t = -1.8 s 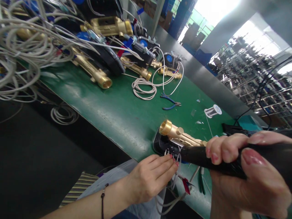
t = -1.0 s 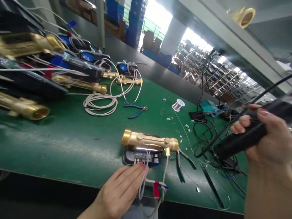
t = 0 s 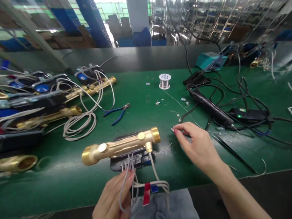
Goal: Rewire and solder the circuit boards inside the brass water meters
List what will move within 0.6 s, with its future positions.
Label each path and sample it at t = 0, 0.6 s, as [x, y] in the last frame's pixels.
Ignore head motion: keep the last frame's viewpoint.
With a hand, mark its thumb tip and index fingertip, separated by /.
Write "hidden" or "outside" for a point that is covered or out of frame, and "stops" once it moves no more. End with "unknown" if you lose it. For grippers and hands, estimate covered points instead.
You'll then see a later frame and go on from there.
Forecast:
left hand: [127, 188]/[135, 179] [70, 179]/[81, 165]
right hand: [178, 131]/[174, 131] [115, 159]/[125, 150]

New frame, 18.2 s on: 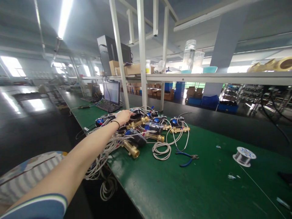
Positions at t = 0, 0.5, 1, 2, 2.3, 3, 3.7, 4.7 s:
brass water meter with blue cap: [136, 120] [148, 148] outside outside outside stops
green-handled cutting pliers: hidden outside outside outside outside [252, 172] [260, 174] outside

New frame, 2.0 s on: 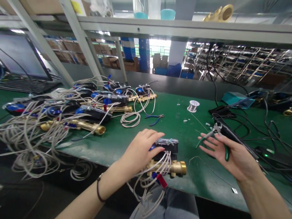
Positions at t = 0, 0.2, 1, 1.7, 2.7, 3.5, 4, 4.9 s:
green-handled cutting pliers: [215, 134] [201, 137] [193, 110] [198, 112] [176, 148] [176, 147] [171, 147] [166, 147]
small light-blue seal: hidden hidden hidden hidden [165, 137] [166, 135] [153, 135] [149, 134]
left hand: [161, 146]/[164, 136] [156, 143]/[159, 140] [179, 125]/[174, 138] [206, 133]/[198, 134] [172, 141]/[170, 140] [173, 142]/[171, 140] [160, 143]/[157, 138] [160, 144]/[156, 140]
right hand: [216, 135]/[215, 136] [206, 147]/[200, 142] [193, 115]/[182, 114] [202, 117]/[194, 118] [191, 159]/[185, 143] [192, 154]/[188, 153] [184, 152]/[181, 146] [180, 150]/[176, 150]

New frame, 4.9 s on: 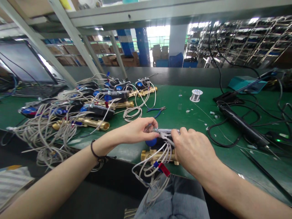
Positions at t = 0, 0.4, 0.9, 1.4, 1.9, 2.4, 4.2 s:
green-handled cutting pliers: [167, 137] [193, 144] [213, 150] [181, 143] [177, 141] [177, 142] [184, 142]
small light-blue seal: [150, 127] [169, 118] [188, 110] [185, 101] stops
left hand: [159, 134]/[156, 131] [160, 112]/[154, 117] [189, 110]/[184, 107] [156, 137]/[153, 127] [160, 138]/[156, 134] [160, 138]/[154, 130] unknown
right hand: [180, 139]/[177, 139] [199, 151]/[196, 145] [217, 158]/[215, 149] [192, 149]/[188, 144] [187, 149]/[186, 149] [187, 151]/[186, 152] [190, 149]/[191, 147]

